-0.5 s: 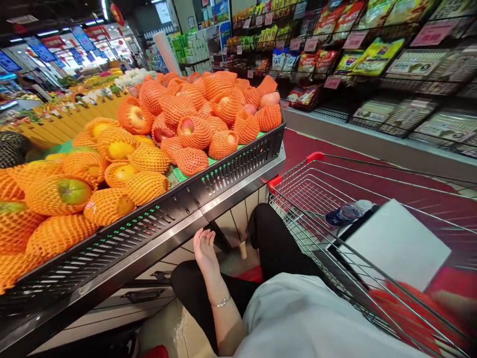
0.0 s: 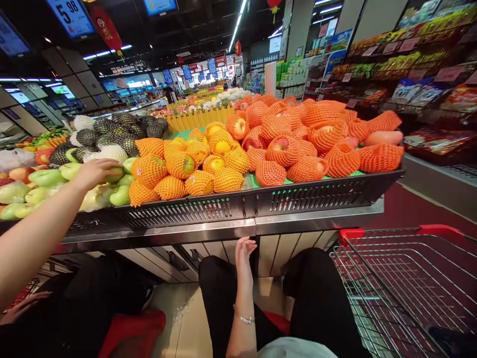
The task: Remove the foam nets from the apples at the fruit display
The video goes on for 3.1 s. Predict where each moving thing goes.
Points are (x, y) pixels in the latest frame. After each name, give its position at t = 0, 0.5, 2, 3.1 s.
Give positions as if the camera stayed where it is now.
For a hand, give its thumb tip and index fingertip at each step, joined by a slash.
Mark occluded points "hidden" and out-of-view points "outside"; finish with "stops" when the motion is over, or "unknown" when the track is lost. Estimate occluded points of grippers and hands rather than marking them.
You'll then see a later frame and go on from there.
orange foam net: hidden (332, 262) (290, 251) (302, 257)
left hand: (113, 173)/(118, 164) (304, 249)/(280, 243) (281, 254)/(270, 244) (298, 265)/(293, 274)

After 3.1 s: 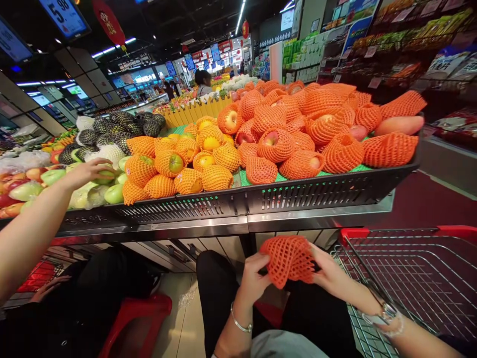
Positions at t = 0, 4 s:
orange foam net: (288, 260) (274, 268)
red apple: (399, 125) (291, 243)
left hand: (281, 268)/(277, 277) (294, 268)/(284, 241)
right hand: (299, 266)/(284, 245) (295, 254)/(287, 227)

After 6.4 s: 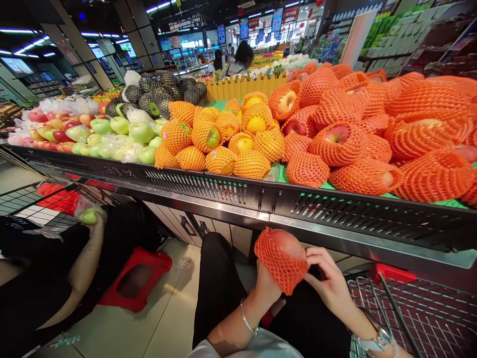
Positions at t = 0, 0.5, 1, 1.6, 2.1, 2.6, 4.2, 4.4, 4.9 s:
orange foam net: (280, 264) (285, 257) (288, 257) (292, 256) (298, 253) (297, 267) (304, 267) (304, 267) (303, 272)
red apple: (285, 253) (289, 248) (292, 254) (295, 256) (297, 254) (297, 268) (302, 266) (302, 267) (303, 274)
right hand: (300, 268)/(303, 268) (307, 264)/(311, 269) (310, 266)/(306, 235) (302, 249)/(296, 235) (316, 241)/(298, 236) (316, 252)/(291, 247) (304, 262)/(301, 260) (305, 260)/(301, 258) (308, 264)/(302, 262)

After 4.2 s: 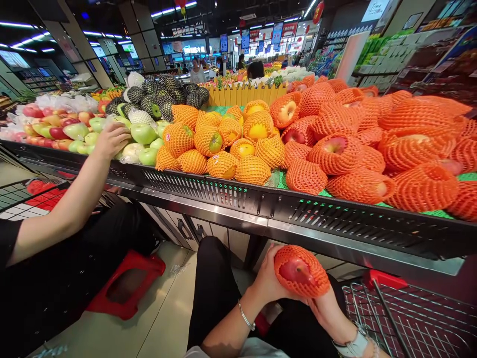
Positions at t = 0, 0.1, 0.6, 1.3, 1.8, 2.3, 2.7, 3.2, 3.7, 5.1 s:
orange foam net: (302, 272) (302, 273) (301, 278) (271, 258) (319, 249) (373, 126) (398, 121) stops
red apple: (300, 271) (300, 273) (301, 280) (269, 255) (317, 246) (373, 126) (398, 121) stops
orange foam net: hidden hidden hidden hidden hidden hidden hidden outside hidden (335, 290)
left hand: (309, 311)/(284, 247) (309, 313)/(283, 248) (308, 316)/(279, 252) (275, 280)/(265, 241) (286, 276)/(296, 239) (283, 271)/(288, 244) (277, 263)/(285, 249) (302, 268)/(308, 257) (313, 276)/(318, 267) (315, 287)/(312, 296)
right hand: (302, 268)/(299, 266) (303, 266)/(299, 264) (306, 270)/(299, 267) (310, 261)/(307, 247) (307, 272)/(337, 238) (357, 135)/(414, 98) (383, 147)/(444, 103) unknown

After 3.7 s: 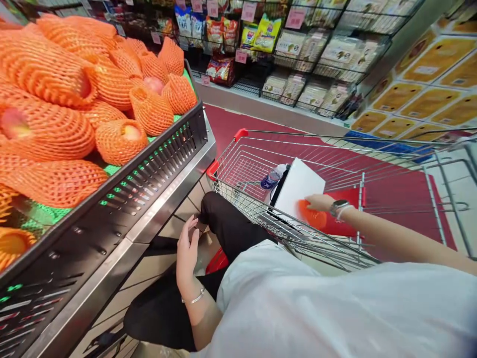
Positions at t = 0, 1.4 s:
orange foam net: (312, 213) (198, 228)
left hand: (196, 227)/(193, 216) (201, 232)/(207, 235)
right hand: (297, 180)/(302, 189) (207, 236)/(188, 231)

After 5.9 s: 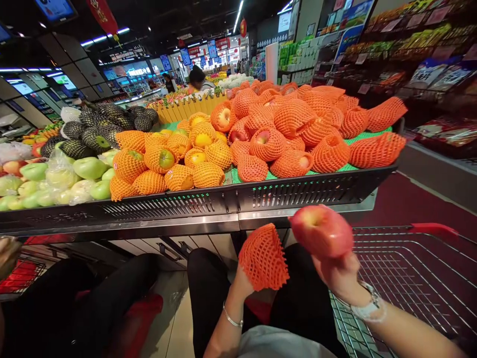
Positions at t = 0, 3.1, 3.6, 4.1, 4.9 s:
orange foam net: hidden (254, 254) (258, 246) (268, 234) (262, 251)
red apple: (321, 232) (257, 251) (261, 245) (270, 233) (262, 251)
right hand: (350, 253)/(321, 211) (261, 258)/(257, 238) (263, 244)/(259, 230) (274, 239)/(274, 221) (269, 267)/(269, 228)

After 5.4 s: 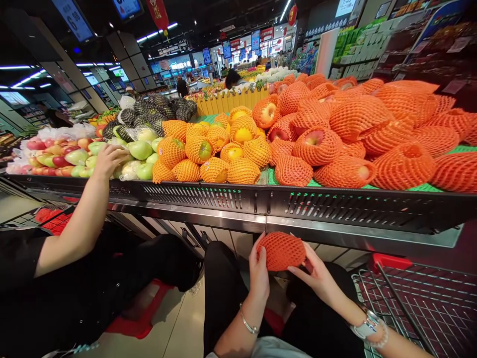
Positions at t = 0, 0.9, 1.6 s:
orange foam net: (281, 251) (288, 265) (290, 260)
red apple: (281, 251) (288, 265) (288, 260)
left hand: (263, 245)/(264, 235) (280, 270)/(269, 243) (271, 264)/(270, 238)
right hand: (289, 263)/(285, 240) (296, 288)/(287, 245) (336, 267)/(340, 233)

